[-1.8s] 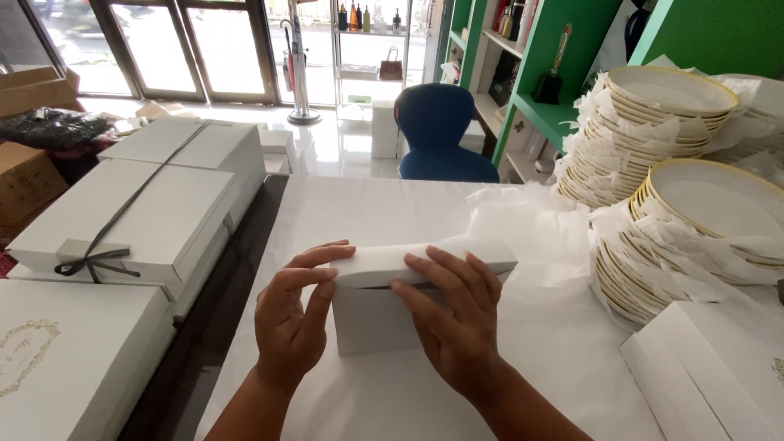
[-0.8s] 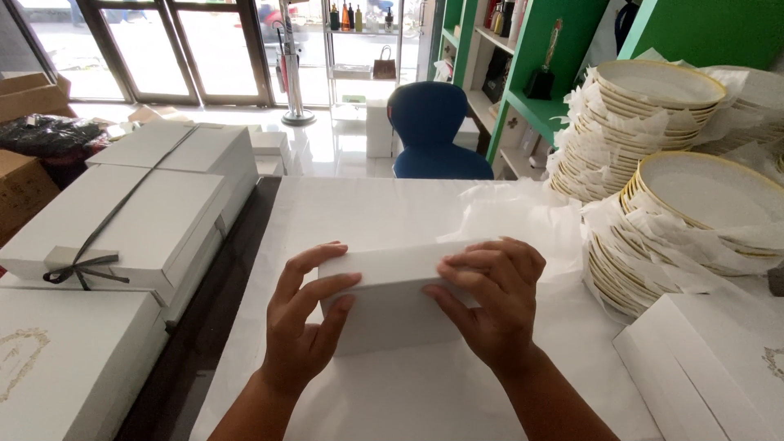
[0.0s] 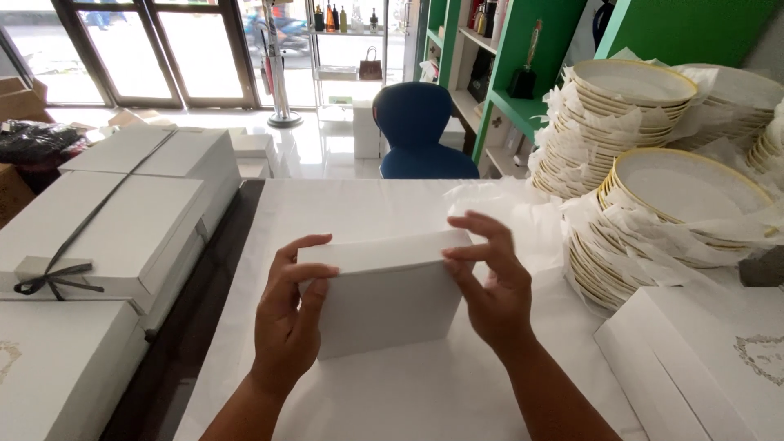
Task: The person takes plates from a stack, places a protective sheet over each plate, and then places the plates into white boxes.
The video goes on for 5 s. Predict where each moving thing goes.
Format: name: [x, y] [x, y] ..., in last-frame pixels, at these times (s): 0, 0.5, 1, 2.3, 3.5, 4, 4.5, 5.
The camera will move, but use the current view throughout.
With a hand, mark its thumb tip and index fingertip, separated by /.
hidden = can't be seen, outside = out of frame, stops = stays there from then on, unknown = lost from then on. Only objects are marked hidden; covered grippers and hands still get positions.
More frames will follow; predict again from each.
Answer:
white box with gold emblem: [386, 292] [385, 307] [411, 407] outside [722, 315] stops
yellow-rimmed white plate: [690, 191] [690, 191] [690, 191] [690, 191] [690, 191] [733, 186] [722, 194] [719, 192]
left hand: [323, 282]/[336, 279] [344, 319]/[334, 314] outside/[374, 430] outside/[428, 426] [434, 357]/[432, 319] [396, 309]/[402, 278] stops
right hand: [448, 259]/[448, 256] [471, 292]/[520, 257] [493, 427]/[481, 385] outside [690, 170]/[695, 186] [621, 161]/[633, 151] [604, 171]/[623, 174] [611, 176]/[634, 146]

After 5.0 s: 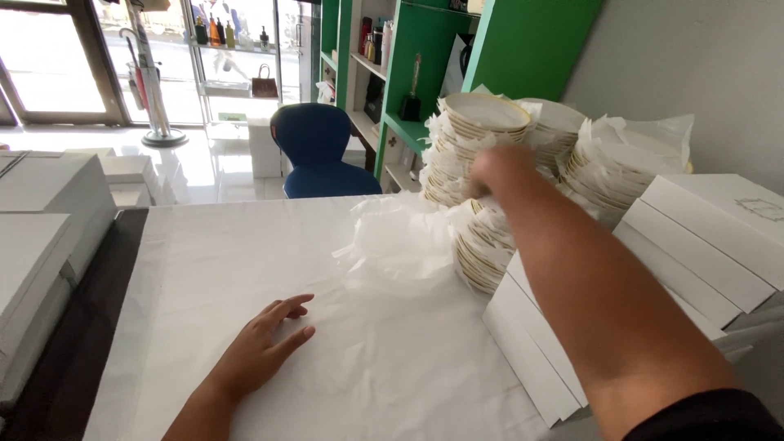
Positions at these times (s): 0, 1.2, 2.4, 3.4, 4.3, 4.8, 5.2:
yellow-rimmed white plate: [545, 198] [442, 178] [286, 337] [286, 373] [298, 363] [405, 326] [428, 347]
yellow-rimmed white plate: hidden [443, 188] [284, 343] [285, 374] stops
thin white protective sheet: hidden hidden [299, 272] [306, 316] [289, 368] [283, 361] [278, 354]
thin white protective sheet: hidden [418, 166] [390, 239] [399, 244] stops
left hand: [309, 328]/[313, 301] [278, 302]/[306, 301] [243, 324]/[257, 318] [236, 337]/[237, 359] [227, 315]/[236, 336] [227, 309]/[223, 326] [210, 296]/[206, 316]
right hand: [476, 190]/[490, 166] [471, 238]/[459, 223] [423, 231]/[416, 239] [330, 341]/[351, 331] [345, 311]/[360, 337] [401, 263]/[404, 289] [411, 295]/[421, 316]

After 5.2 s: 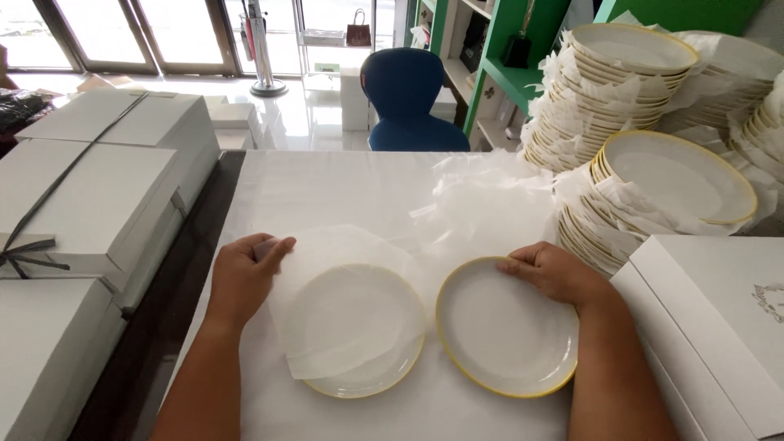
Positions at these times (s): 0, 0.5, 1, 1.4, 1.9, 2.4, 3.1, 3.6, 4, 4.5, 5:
yellow-rimmed white plate: [507, 326] [506, 331] [509, 330] [509, 330] [509, 330] [509, 330] [509, 330] [509, 330] [509, 330] [510, 324] [358, 315]
thin white protective sheet: [347, 303] [336, 277] [342, 276] [318, 233] [341, 332] [320, 328] [339, 326] [337, 331] [331, 335] [287, 365] [287, 365]
left hand: [288, 237]/[285, 255] [285, 229]/[292, 231] [329, 238]/[332, 236] [284, 248]/[286, 247] [287, 422]/[294, 416] [316, 375]/[315, 342] [327, 349]/[316, 278] [285, 312]/[268, 343] [284, 313]/[269, 339] [280, 311]/[266, 338] [284, 310]/[272, 339]
right hand: [493, 265]/[502, 291] [502, 275]/[513, 283] [389, 258]/[426, 230] [428, 247]/[420, 244] [440, 384]/[417, 375] [417, 365]/[404, 323] [407, 272]/[404, 247] [421, 300]/[442, 311] [447, 313]/[465, 298] [525, 383]/[502, 363] [381, 384]/[364, 369]

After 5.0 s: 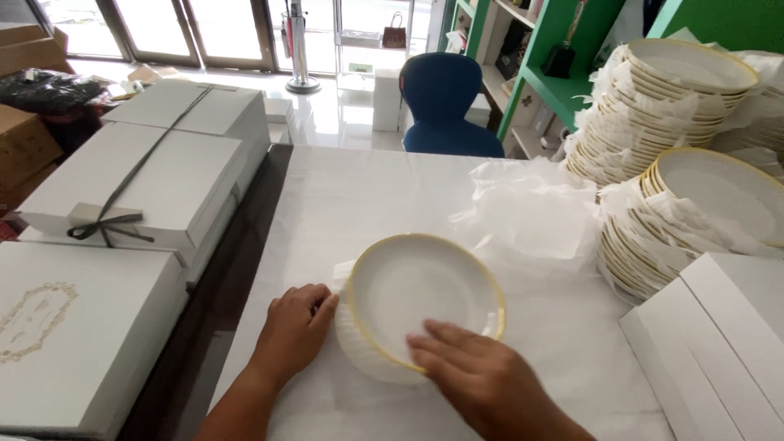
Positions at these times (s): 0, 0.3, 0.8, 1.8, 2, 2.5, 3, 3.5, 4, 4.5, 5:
white box with gold emblem: [64, 321] [64, 321] [64, 321] [64, 321] [64, 321] [64, 321] [48, 285] [440, 161] [427, 248] [414, 246] [409, 242]
yellow-rimmed white plate: [425, 303] [407, 309] [403, 318] [428, 329] stops
yellow-rimmed white plate: [386, 343] [386, 343] [386, 343] [426, 334] stops
thin white protective sheet: [368, 337] [368, 337] [368, 337] [422, 356] stops
left hand: [333, 297]/[320, 323] [331, 295]/[324, 321] [329, 295]/[321, 320] [370, 295]/[342, 328] [358, 272]/[351, 310] [345, 260]/[337, 271] [333, 246]/[329, 257] [315, 244]/[296, 237] [434, 275]/[408, 232] [411, 278]/[382, 232] [418, 282]/[394, 230]
right hand: [434, 371]/[416, 356] [414, 366]/[400, 359] [413, 376]/[390, 364] [486, 315]/[498, 324] [472, 283]/[503, 288] [171, 379]/[81, 346] [121, 326]/[81, 266] [461, 205]/[500, 162] [431, 275]/[435, 230] [447, 266]/[447, 236] [440, 275]/[443, 245]

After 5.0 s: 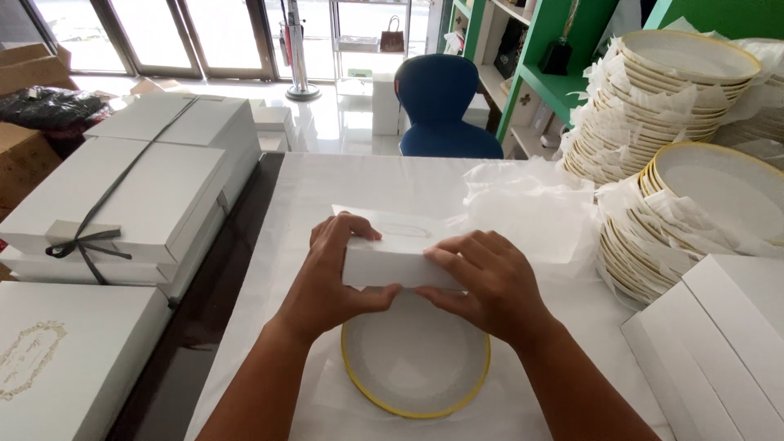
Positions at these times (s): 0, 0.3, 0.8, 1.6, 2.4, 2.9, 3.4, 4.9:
white box with gold emblem: [398, 251] [394, 252] [397, 252] [392, 251] [405, 247] [404, 246] [401, 253] [407, 237]
left hand: [398, 296]/[371, 243] [401, 301]/[377, 238] [397, 296]/[374, 234] [400, 298]/[378, 228] [374, 257]/[377, 245] [351, 238]/[365, 237] [334, 227]/[349, 256] [362, 237]/[336, 225]
right hand: [422, 288]/[422, 256] [417, 288]/[414, 263] [421, 290]/[413, 259] [413, 287]/[400, 261] [426, 283]/[431, 242] [459, 236]/[464, 218] [462, 225]/[453, 226] [486, 219]/[478, 226]

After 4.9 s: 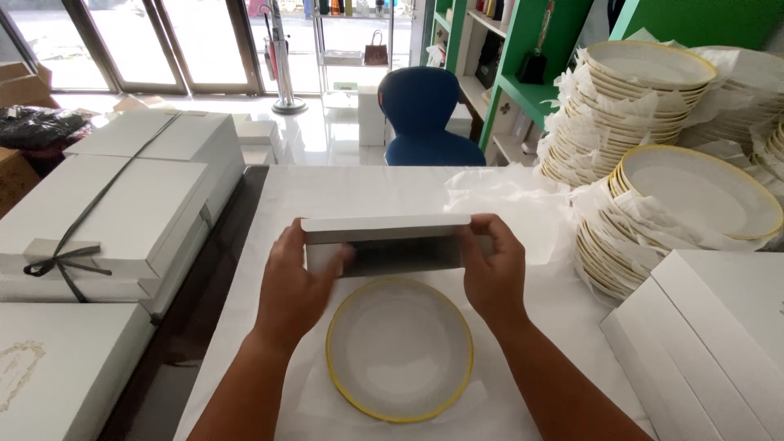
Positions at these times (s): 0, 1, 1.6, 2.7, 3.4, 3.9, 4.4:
white box with gold emblem: [392, 245] [394, 248] [393, 202] [406, 220] [396, 251] [417, 256] [425, 257]
yellow-rimmed white plate: [399, 348] [399, 348] [399, 348] [414, 332] [477, 352] [487, 326] [486, 303]
yellow-rimmed white plate: [398, 352] [398, 352] [398, 352] [412, 337] [475, 358] [486, 332] [486, 308]
thin white protective sheet: [394, 377] [394, 377] [394, 377] [414, 370] [480, 392] [490, 378] [465, 347]
left hand: [345, 245]/[320, 235] [307, 273]/[339, 262] [330, 252]/[351, 216] [334, 256]/[363, 225] [355, 297]/[373, 297] [392, 326]/[412, 317] [432, 361]/[454, 322]
right hand: [465, 224]/[458, 231] [480, 216]/[473, 224] [458, 332]/[486, 342] [467, 368]/[473, 360] [550, 386]/[542, 374] [552, 352]/[541, 349] [517, 313]/[511, 318]

